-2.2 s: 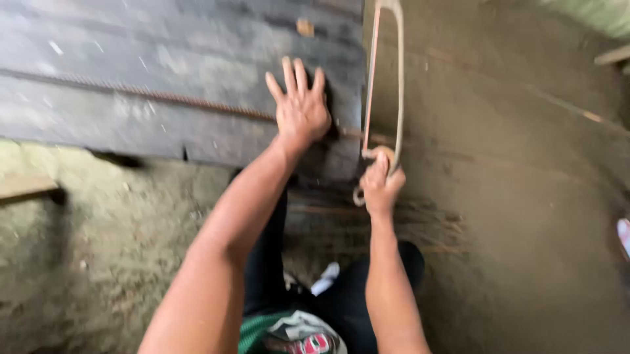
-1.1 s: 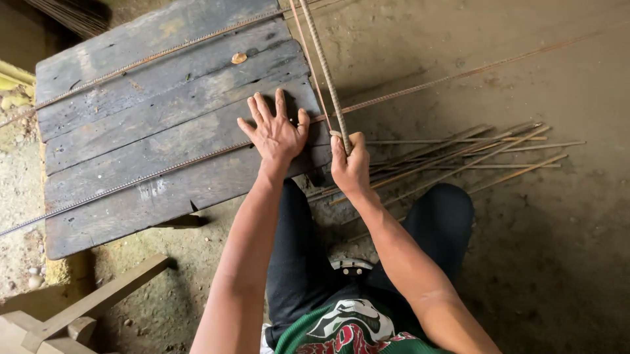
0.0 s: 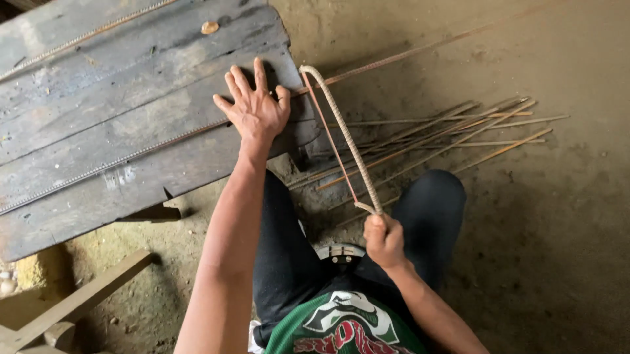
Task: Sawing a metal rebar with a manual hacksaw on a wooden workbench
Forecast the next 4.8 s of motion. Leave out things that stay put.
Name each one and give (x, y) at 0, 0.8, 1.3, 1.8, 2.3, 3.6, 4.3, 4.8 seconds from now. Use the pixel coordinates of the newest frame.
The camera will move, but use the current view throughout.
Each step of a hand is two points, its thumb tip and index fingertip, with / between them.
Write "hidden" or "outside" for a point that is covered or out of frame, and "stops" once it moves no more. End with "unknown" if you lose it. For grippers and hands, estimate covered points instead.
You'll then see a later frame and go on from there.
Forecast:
hacksaw with bent rebar frame: (345, 148) (339, 162) (339, 156) (349, 150) (367, 144) (371, 142) (391, 150) (345, 59)
long ribbed steel rebar: (300, 91) (292, 102) (293, 102) (297, 92) (301, 95) (280, 102) (292, 98) (292, 99)
left hand: (279, 89)/(256, 59) (393, 87)/(387, 63) (378, 68)/(384, 61) (425, 48)/(407, 59) (437, 46)/(425, 56) (290, 102)/(271, 79) (276, 95)/(256, 82) (275, 94)/(256, 82)
right hand: (374, 219)/(372, 235) (370, 227)/(370, 236) (371, 226)/(368, 236) (380, 223)/(380, 234) (392, 215)/(391, 235) (401, 210)/(407, 232) (430, 225)/(433, 236) (384, 117)/(385, 128)

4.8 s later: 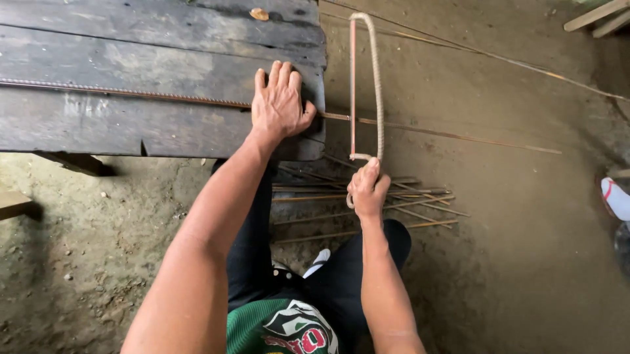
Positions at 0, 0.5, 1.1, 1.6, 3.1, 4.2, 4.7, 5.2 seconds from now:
hacksaw with bent rebar frame: (367, 103) (370, 159) (369, 133) (366, 91) (372, 193) (369, 75) (371, 109) (365, 158)
left hand: (308, 102)/(294, 84) (308, 100)/(291, 81) (307, 100)/(291, 74) (308, 102)/(293, 76) (311, 103)/(294, 73) (310, 102)/(298, 77) (310, 104)/(300, 79) (311, 95)/(302, 69)
right hand: (377, 163)/(374, 172) (392, 225)/(378, 235) (391, 196)/(379, 212) (383, 153)/(369, 172) (380, 260)/(368, 277) (378, 139)/(363, 148) (387, 175)/(361, 197) (385, 225)/(369, 248)

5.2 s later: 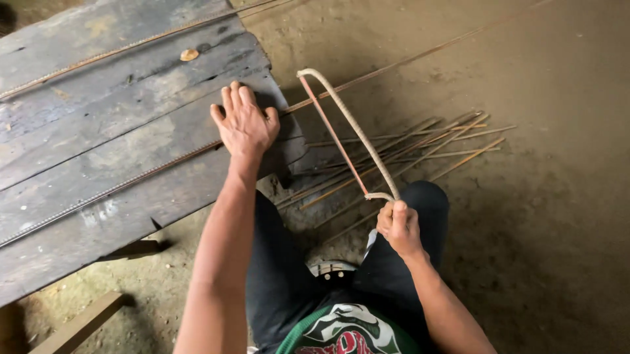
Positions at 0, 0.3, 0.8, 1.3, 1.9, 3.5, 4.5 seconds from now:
hacksaw with bent rebar frame: (349, 143) (360, 155) (352, 148) (359, 141) (360, 147) (334, 109) (343, 124)
long ribbed steel rebar: (285, 111) (285, 114) (283, 109) (249, 126) (249, 126) (276, 131) (272, 132)
left hand: (270, 110)/(250, 91) (270, 116)/(252, 100) (274, 106)/(247, 98) (237, 166)/(240, 168) (219, 185)/(231, 170) (232, 106)/(217, 95) (226, 106)/(212, 91)
right hand: (399, 200)/(394, 227) (401, 188)/(400, 215) (397, 208)/(398, 234) (410, 198)/(407, 231) (409, 209)/(403, 242) (385, 169)/(376, 191) (392, 192)/(383, 217)

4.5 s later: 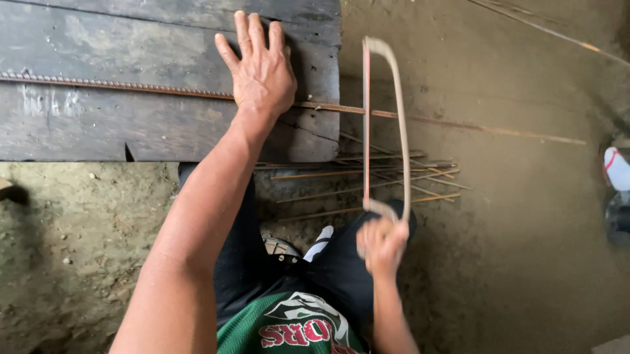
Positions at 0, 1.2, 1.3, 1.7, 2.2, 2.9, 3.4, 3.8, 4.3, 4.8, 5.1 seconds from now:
hacksaw with bent rebar frame: (386, 138) (384, 118) (383, 167) (389, 84) (387, 114) (391, 80) (387, 126) (391, 171) (386, 111) (382, 90) (372, 190)
right hand: (401, 224)/(379, 241) (402, 209)/(375, 223) (400, 251)/(375, 266) (397, 177)/(371, 189) (407, 203)/(381, 221) (411, 158)/(385, 178) (413, 203)/(392, 225) (416, 248)/(396, 269) (400, 186)/(381, 213) (391, 168)/(374, 194) (385, 257)/(392, 274)

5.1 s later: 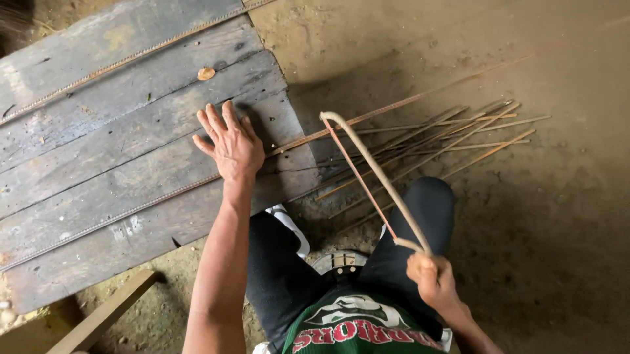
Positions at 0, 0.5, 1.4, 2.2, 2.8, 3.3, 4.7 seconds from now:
hacksaw with bent rebar frame: (377, 189) (370, 170) (354, 128) (337, 113) (325, 96) (334, 123) (329, 95)
right hand: (413, 249)/(426, 264) (409, 239)/(408, 261) (394, 204)/(395, 218) (381, 165)/(355, 171) (370, 145)/(351, 157) (383, 182)/(365, 188) (378, 153)/(358, 159)

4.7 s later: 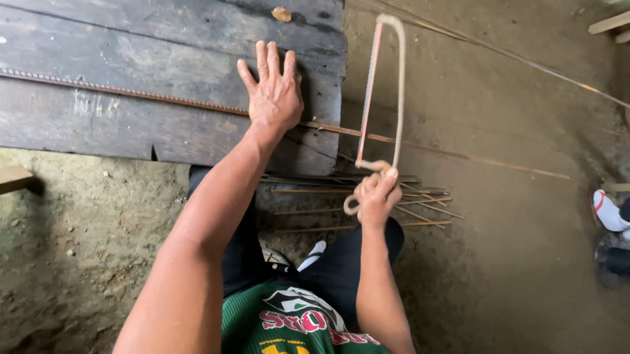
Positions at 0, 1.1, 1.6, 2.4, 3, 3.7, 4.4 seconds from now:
hacksaw with bent rebar frame: (383, 108) (378, 151) (377, 195) (383, 117) (382, 116) (385, 119) (378, 147)
right hand: (394, 176)/(372, 172) (382, 221)/(358, 215) (384, 263)/(368, 256) (384, 193)/(358, 181) (381, 194)/(360, 189) (388, 191)/(363, 183) (382, 220)/(366, 216)

